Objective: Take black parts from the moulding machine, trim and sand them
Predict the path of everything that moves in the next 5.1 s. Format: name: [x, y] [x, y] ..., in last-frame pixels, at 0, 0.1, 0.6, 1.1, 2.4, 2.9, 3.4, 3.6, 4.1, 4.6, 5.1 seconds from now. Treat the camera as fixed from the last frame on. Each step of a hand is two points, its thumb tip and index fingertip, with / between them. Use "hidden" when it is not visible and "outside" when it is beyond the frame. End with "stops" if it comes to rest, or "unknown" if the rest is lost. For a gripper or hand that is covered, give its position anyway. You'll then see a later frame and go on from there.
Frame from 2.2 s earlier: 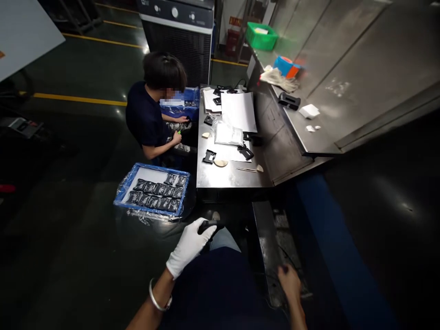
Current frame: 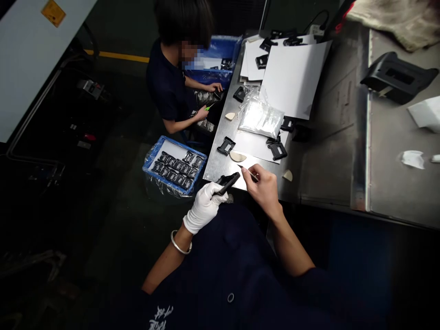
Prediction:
black moulded plastic part: [228, 182] [223, 180] [220, 179] [230, 191] [227, 189] [220, 182] [220, 190] [213, 185] [219, 186] stops
slim metal trimming knife: [252, 175] [250, 171] [245, 188] [243, 187] [239, 186] [230, 189] [258, 168] [263, 177] stops
beige wedge-shaped sanding pad: [288, 175] [288, 175] [288, 175] [288, 175] [288, 175] [288, 175] [288, 175] [288, 175] [279, 170] [239, 197] [227, 203]
left hand: [225, 193]/[224, 197] [222, 189]/[221, 192] [219, 176]/[223, 178] [241, 202]/[234, 177] [233, 199]/[234, 178] [230, 191]/[226, 167] [224, 195]/[230, 175] [219, 189]/[223, 169] [229, 188]/[229, 164] [229, 187]/[232, 160] [232, 185]/[233, 160]
right hand: [243, 169]/[246, 176] [241, 170]/[239, 171] [233, 179]/[238, 187] [232, 178]/[240, 188] [239, 176]/[249, 186] [226, 198]/[238, 205] [259, 169]/[258, 171] [272, 169]/[274, 167] [271, 166]/[274, 167] [234, 203]/[232, 194] [225, 204]/[220, 199]

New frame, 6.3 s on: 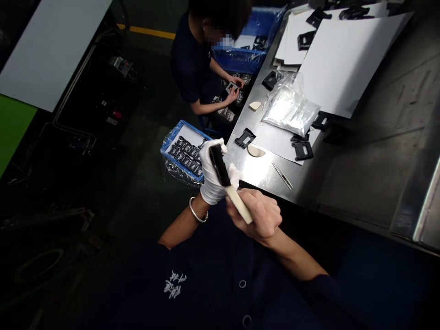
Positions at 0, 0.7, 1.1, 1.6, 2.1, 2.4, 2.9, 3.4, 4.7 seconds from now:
black moulded plastic part: [219, 165] [224, 162] [215, 161] [220, 168] [230, 172] [232, 171] [241, 181] [246, 184] [230, 163]
beige wedge-shaped sanding pad: [239, 204] [240, 190] [240, 198] [238, 199] [244, 192] [255, 200] [256, 188] [264, 178] [241, 189]
left hand: [245, 168]/[221, 143] [236, 162]/[224, 149] [234, 161]/[219, 146] [238, 169]/[225, 155] [238, 171]/[230, 159] [241, 172]/[233, 156] [251, 179]/[243, 167] [254, 180]/[249, 171] [238, 162]/[234, 149]
right hand: [227, 199]/[235, 195] [231, 187]/[235, 186] [230, 194]/[234, 194] [232, 192]/[235, 192] [236, 188]/[240, 190] [246, 196]/[249, 197] [248, 182]/[250, 184] [253, 176]/[255, 179] [233, 188]/[237, 191]

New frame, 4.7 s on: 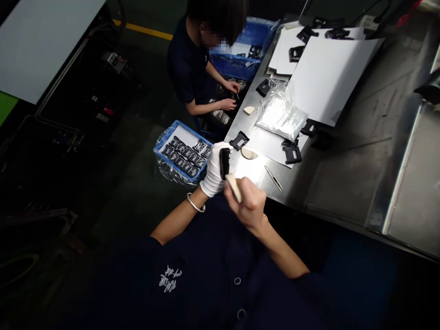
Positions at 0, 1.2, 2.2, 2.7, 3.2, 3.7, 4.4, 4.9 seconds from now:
black moulded plastic part: [225, 163] [242, 179] [237, 176] [234, 174] [238, 177] [236, 174] [236, 176] [237, 178]
slim metal trimming knife: [274, 178] hidden [256, 180] [263, 183] [274, 180] [256, 179] [251, 181] [251, 183]
beige wedge-shaped sanding pad: [234, 188] [292, 181] stops
left hand: [233, 162]/[229, 150] [243, 184]/[254, 166] unknown
right hand: [227, 187]/[231, 191] [253, 170]/[256, 185] [253, 177]/[249, 175] [245, 186]/[248, 189] [269, 187]/[261, 174] [260, 188]/[257, 175] [255, 190]/[252, 181] [257, 192]/[252, 183]

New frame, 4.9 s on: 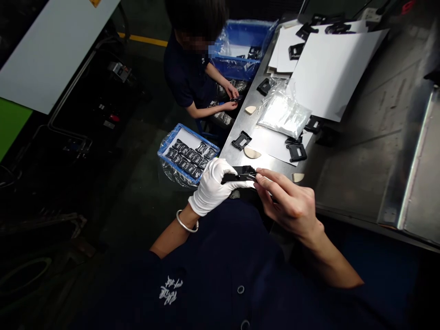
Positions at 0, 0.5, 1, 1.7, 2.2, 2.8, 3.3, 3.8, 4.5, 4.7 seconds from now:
black moulded plastic part: [239, 175] [239, 176] [238, 177] [238, 177] [237, 177] [238, 180] [242, 183] [242, 186] stops
slim metal trimming knife: [254, 180] [254, 181] [253, 181] [252, 182] [251, 183] [261, 182] [264, 185] [267, 190] stops
left hand: [249, 186]/[234, 175] [250, 187]/[235, 175] [249, 187]/[234, 175] [249, 187]/[234, 174] [247, 186]/[234, 173] [249, 185]/[233, 178] [228, 168]/[233, 172] [249, 194]/[242, 185] [248, 196]/[246, 187] [246, 196]/[244, 187]
right hand: [260, 188]/[255, 178] [260, 188]/[256, 179] [260, 188]/[255, 181] [258, 190]/[254, 183] [258, 190]/[253, 182] [249, 186]/[248, 179] [249, 190]/[249, 184] [251, 194]/[250, 187] stops

